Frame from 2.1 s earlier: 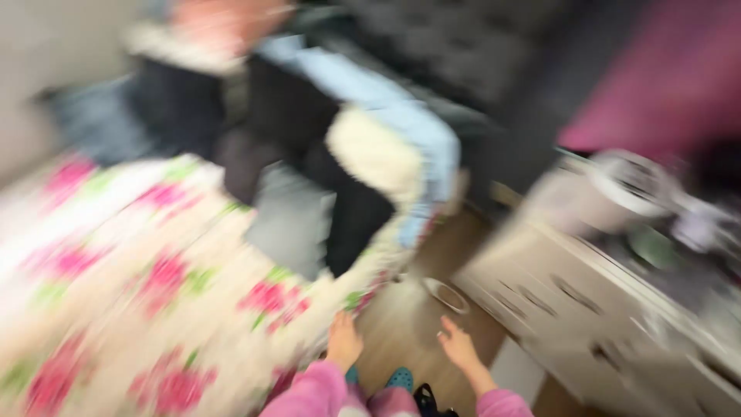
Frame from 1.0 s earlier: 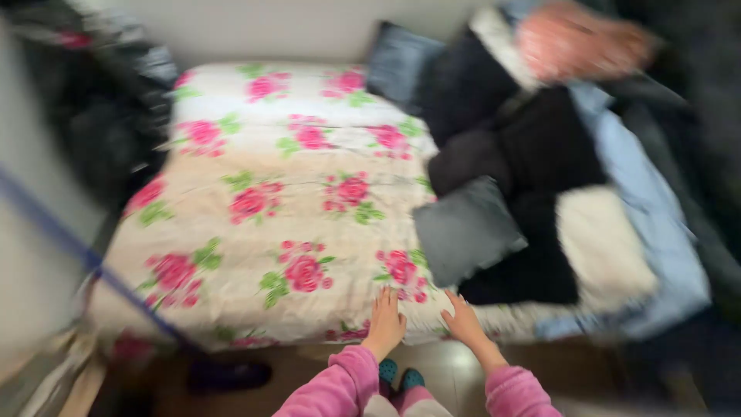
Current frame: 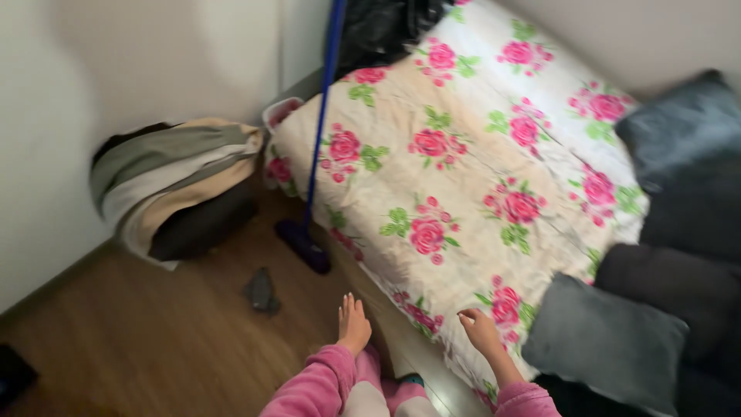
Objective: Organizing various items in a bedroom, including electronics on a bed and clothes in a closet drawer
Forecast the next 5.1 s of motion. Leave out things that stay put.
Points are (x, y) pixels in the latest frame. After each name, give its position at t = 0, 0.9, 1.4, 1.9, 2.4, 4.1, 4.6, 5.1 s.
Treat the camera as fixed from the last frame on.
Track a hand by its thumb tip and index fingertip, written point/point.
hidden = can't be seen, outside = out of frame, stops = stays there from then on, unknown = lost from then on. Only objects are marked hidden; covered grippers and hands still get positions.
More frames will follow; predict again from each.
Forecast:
blue-handled broom: (325, 93) (325, 93) (309, 71) (70, 123) outside (35, 178) (81, 258) (81, 258)
left hand: (361, 317)/(360, 297) (322, 292)/(305, 284) (305, 304)/(285, 301) (210, 220)/(163, 225) outside unknown
right hand: (460, 316)/(458, 314) (371, 160)/(381, 138) (318, 50)/(328, 41) (50, 128)/(44, 111) outside outside (44, 230)/(57, 223) (174, 329)/(187, 321)

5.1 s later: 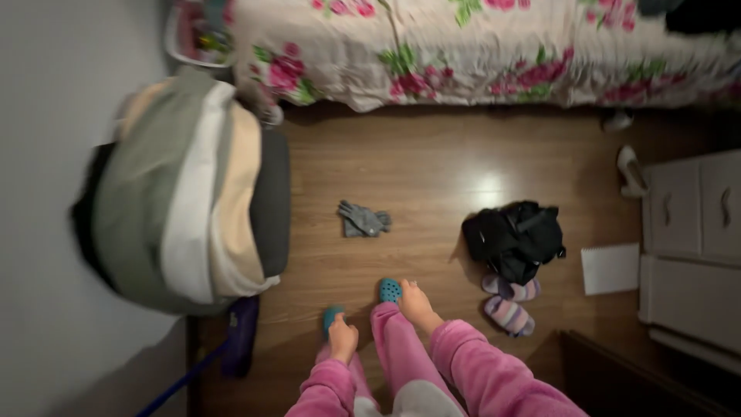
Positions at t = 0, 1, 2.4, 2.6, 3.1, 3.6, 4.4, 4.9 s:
gray knit gloves: (364, 220) (376, 229) (631, 311) (733, 310) outside (708, 397) outside outside
dark wooden wardrobe door: (637, 380) (637, 380) (637, 380) (637, 380) (637, 380) (637, 380) outside outside
left hand: (349, 322)/(343, 307) (365, 238)/(359, 240) (677, 297)/(685, 321) outside outside outside outside outside
right hand: (400, 297)/(398, 282) (386, 237)/(385, 232) outside outside outside outside outside outside

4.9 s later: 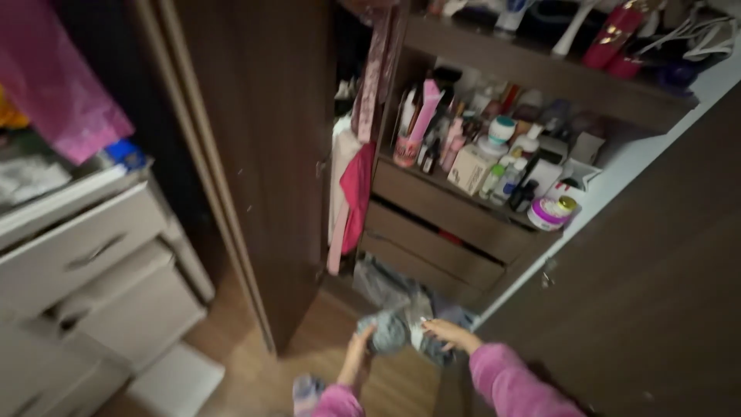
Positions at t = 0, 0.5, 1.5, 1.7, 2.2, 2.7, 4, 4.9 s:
gray knit gloves: (386, 332) (396, 299) (399, 284) (392, 283) (384, 274) (390, 267) (389, 312) (376, 299)
wooden drawer: (419, 272) (419, 272) (419, 272) (404, 264) (392, 292) (384, 294) stops
clear plastic bag of dark patterned clothes: hidden hidden hidden hidden (419, 270) (422, 276) (417, 291) (406, 323)
left hand: (374, 321)/(375, 315) (391, 285)/(378, 290) (400, 279)/(396, 275) (392, 276)/(385, 271) (387, 267)/(372, 265) (394, 265)/(375, 257) (387, 300)/(392, 303) (373, 294)/(373, 288)
right hand: (419, 319)/(417, 328) (400, 308)/(400, 286) (429, 275)/(440, 260) (425, 278)/(439, 263) (415, 300)/(422, 295) (419, 284)/(429, 280) (411, 311)/(417, 312) (402, 314)/(418, 309)

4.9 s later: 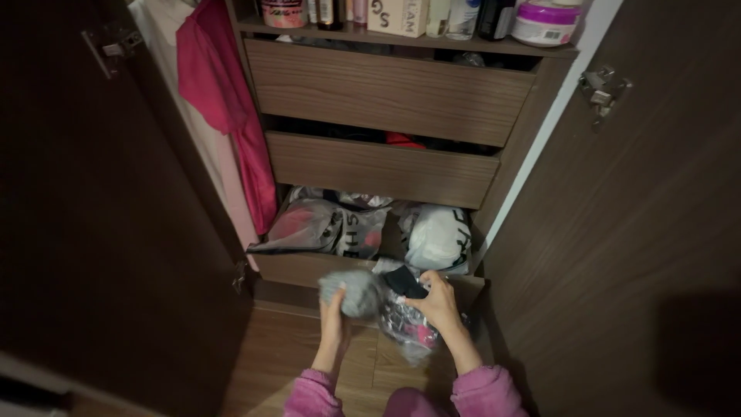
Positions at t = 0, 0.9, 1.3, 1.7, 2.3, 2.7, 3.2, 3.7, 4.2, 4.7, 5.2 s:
gray knit gloves: (353, 293) (402, 338) (359, 334) hidden hidden hidden hidden hidden hidden hidden hidden
clear plastic bag of dark patterned clothes: (411, 310) (432, 325) (399, 334) (382, 343) (403, 349) (396, 346) (378, 356) (322, 381) (420, 219) (394, 226) (395, 221)
left hand: (345, 287)/(342, 278) (398, 357)/(404, 320) (406, 323)/(405, 302) (405, 320)/(412, 310) (377, 355)/(367, 345) (382, 356)/(374, 363) (336, 307)/(344, 336) (374, 292)/(384, 319) (334, 248)/(338, 256) (376, 242)/(366, 231) (368, 239)/(364, 227)
right hand: (401, 299)/(420, 283) (389, 276)/(390, 296) (371, 298)/(367, 311) (398, 258)/(397, 278) (379, 269)/(373, 281) (400, 247)/(400, 265) (393, 262)/(394, 273) (349, 336)/(347, 310) (440, 240)/(451, 218) (415, 223)/(414, 220) (399, 254)/(402, 249)

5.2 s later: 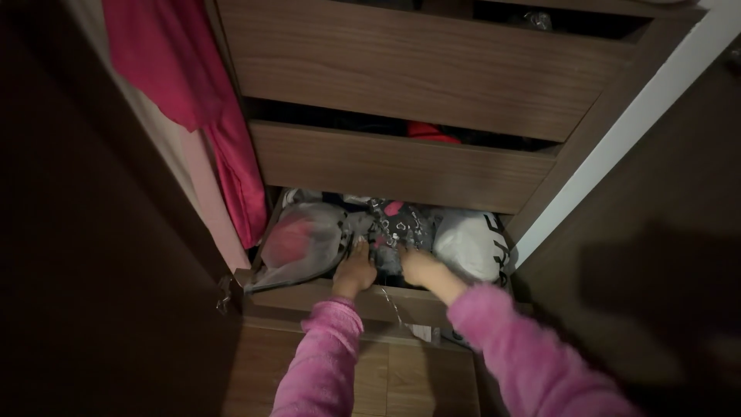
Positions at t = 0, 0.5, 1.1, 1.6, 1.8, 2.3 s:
wooden drawer: (380, 308) (380, 308) (380, 308) (380, 308) (386, 301) (378, 225)
left hand: (370, 259)/(364, 242) (359, 258)/(362, 242) (358, 247)/(365, 241) (345, 253)/(327, 261) (367, 247)/(354, 269) (380, 336)/(379, 320)
right hand: (404, 271)/(407, 263) (366, 264)/(377, 282) (387, 271)/(385, 270) (436, 279)/(432, 300) (432, 304)/(423, 304) (416, 227)/(408, 223)

